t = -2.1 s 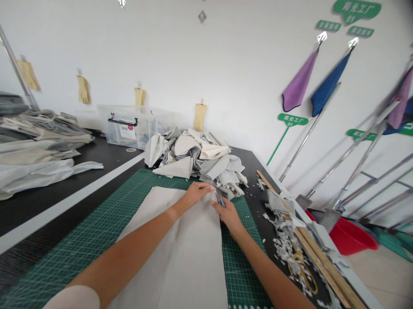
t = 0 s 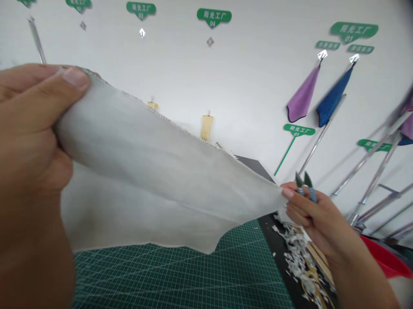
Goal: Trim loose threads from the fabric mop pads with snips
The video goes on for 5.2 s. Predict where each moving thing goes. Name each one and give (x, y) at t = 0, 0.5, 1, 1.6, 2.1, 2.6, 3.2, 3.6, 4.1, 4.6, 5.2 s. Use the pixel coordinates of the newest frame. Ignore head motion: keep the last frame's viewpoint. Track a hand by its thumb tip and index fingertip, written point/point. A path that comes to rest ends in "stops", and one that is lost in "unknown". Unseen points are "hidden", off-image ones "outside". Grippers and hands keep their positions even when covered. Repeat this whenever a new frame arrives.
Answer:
white fabric mop pad: (165, 185) (167, 240) (164, 252) stops
blue thread snips: (306, 188) (285, 180) (225, 209) (231, 206) (230, 210) (225, 208) stops
right hand: (283, 190)/(279, 191) (267, 184)/(265, 186) (220, 210)/(221, 213) (225, 208)/(225, 210) (229, 202)/(227, 212) (226, 207)/(226, 218) (225, 208)/(228, 218) (224, 208)/(227, 219) stops

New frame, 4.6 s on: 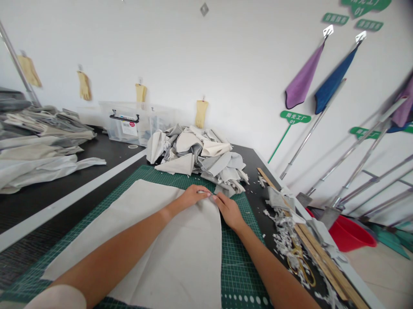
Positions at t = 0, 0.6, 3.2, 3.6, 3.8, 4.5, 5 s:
white fabric mop pad: (158, 240) (158, 240) (181, 226) (168, 243) (167, 248) (178, 247) (178, 246)
blue thread snips: (216, 196) (215, 195) (312, 147) (221, 192) (222, 191) stops
left hand: (210, 194)/(211, 195) (210, 195)/(211, 195) (127, 114)/(129, 108) (158, 178)/(162, 177) (191, 183)/(196, 181) (213, 192)/(213, 191) (213, 191)/(214, 190)
right hand: (216, 197)/(217, 205) (216, 198)/(217, 205) (284, 155)/(309, 175) (214, 192)/(219, 199) (216, 192)/(217, 196) (221, 192)/(220, 196) (220, 193)/(220, 196)

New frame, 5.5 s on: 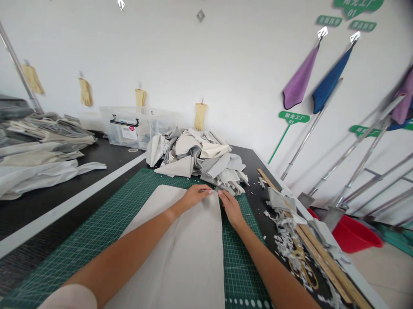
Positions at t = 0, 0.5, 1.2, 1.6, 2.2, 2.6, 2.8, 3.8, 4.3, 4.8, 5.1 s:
white fabric mop pad: (177, 249) (178, 249) (177, 249) (177, 249) (177, 250) (178, 249) (177, 249) (153, 200) (152, 151) (151, 238) (166, 245)
blue thread snips: (221, 193) (220, 193) (217, 196) (216, 196) (216, 197) (218, 197) (219, 195) (210, 207) (290, 166) (230, 189) (223, 196)
left hand: (212, 192)/(213, 192) (212, 192)/(213, 193) (212, 194)/(213, 195) (211, 194)/(212, 195) (211, 194)/(212, 195) (212, 194)/(213, 195) (211, 192)/(212, 194) (154, 111)/(155, 109) unknown
right hand: (221, 193)/(218, 200) (220, 193)/(219, 202) (218, 195)/(220, 204) (217, 196)/(218, 204) (216, 197)/(217, 203) (219, 195)/(218, 204) (218, 193)/(220, 203) (204, 217)/(209, 222) (265, 171)/(284, 184) (223, 194)/(232, 201) (217, 199)/(220, 206)

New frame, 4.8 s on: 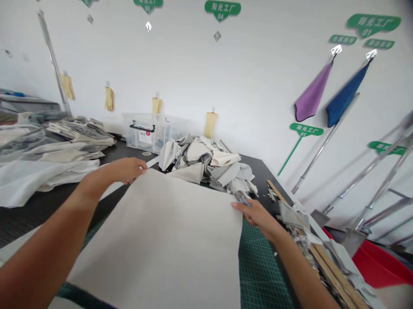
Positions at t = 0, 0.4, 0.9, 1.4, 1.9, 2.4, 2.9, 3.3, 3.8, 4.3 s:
white fabric mop pad: (166, 240) (176, 249) stops
blue thread snips: (243, 199) (234, 206) (238, 207) (241, 204) (236, 204) (234, 205) (232, 206) stops
left hand: (150, 171)/(147, 173) (217, 214)/(227, 218) (222, 199)/(225, 196) (225, 206)/(227, 203) (229, 205)/(229, 206) (228, 206)/(229, 207) stops
right hand: (236, 203)/(244, 212) (228, 208)/(230, 216) (231, 208)/(232, 214) (236, 204)/(237, 212) (237, 204)/(234, 213) (236, 206)/(233, 212) (233, 207)/(232, 215) (232, 209)/(231, 215) (232, 208)/(232, 216) (231, 209)/(229, 212)

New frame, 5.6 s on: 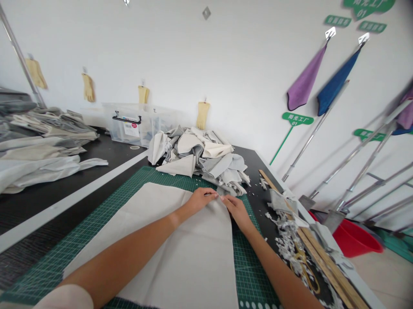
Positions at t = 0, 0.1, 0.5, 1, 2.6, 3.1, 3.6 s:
white fabric mop pad: (168, 241) (168, 241) (172, 235) (188, 223) (235, 226) (230, 182) (217, 155)
blue thread snips: (225, 198) (226, 199) (225, 197) (238, 188) hidden (392, 137) (412, 106)
left hand: (217, 195)/(218, 197) (217, 194)/(218, 196) (209, 174)/(211, 174) (212, 164)/(215, 165) (177, 182)/(169, 188) (152, 129)/(156, 133) (99, 47)/(104, 51)
right hand: (223, 198)/(223, 205) (222, 198)/(223, 205) (220, 201)/(230, 208) (231, 189)/(235, 196) unknown

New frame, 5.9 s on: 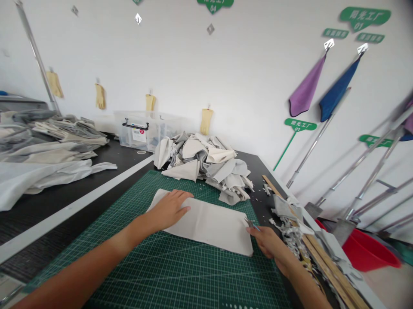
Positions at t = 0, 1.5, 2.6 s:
white fabric mop pad: (200, 221) (182, 227) (180, 225)
blue thread snips: hidden (181, 200) (215, 209)
left hand: (189, 207)/(193, 197) (182, 193)/(186, 205) (169, 200)/(162, 204)

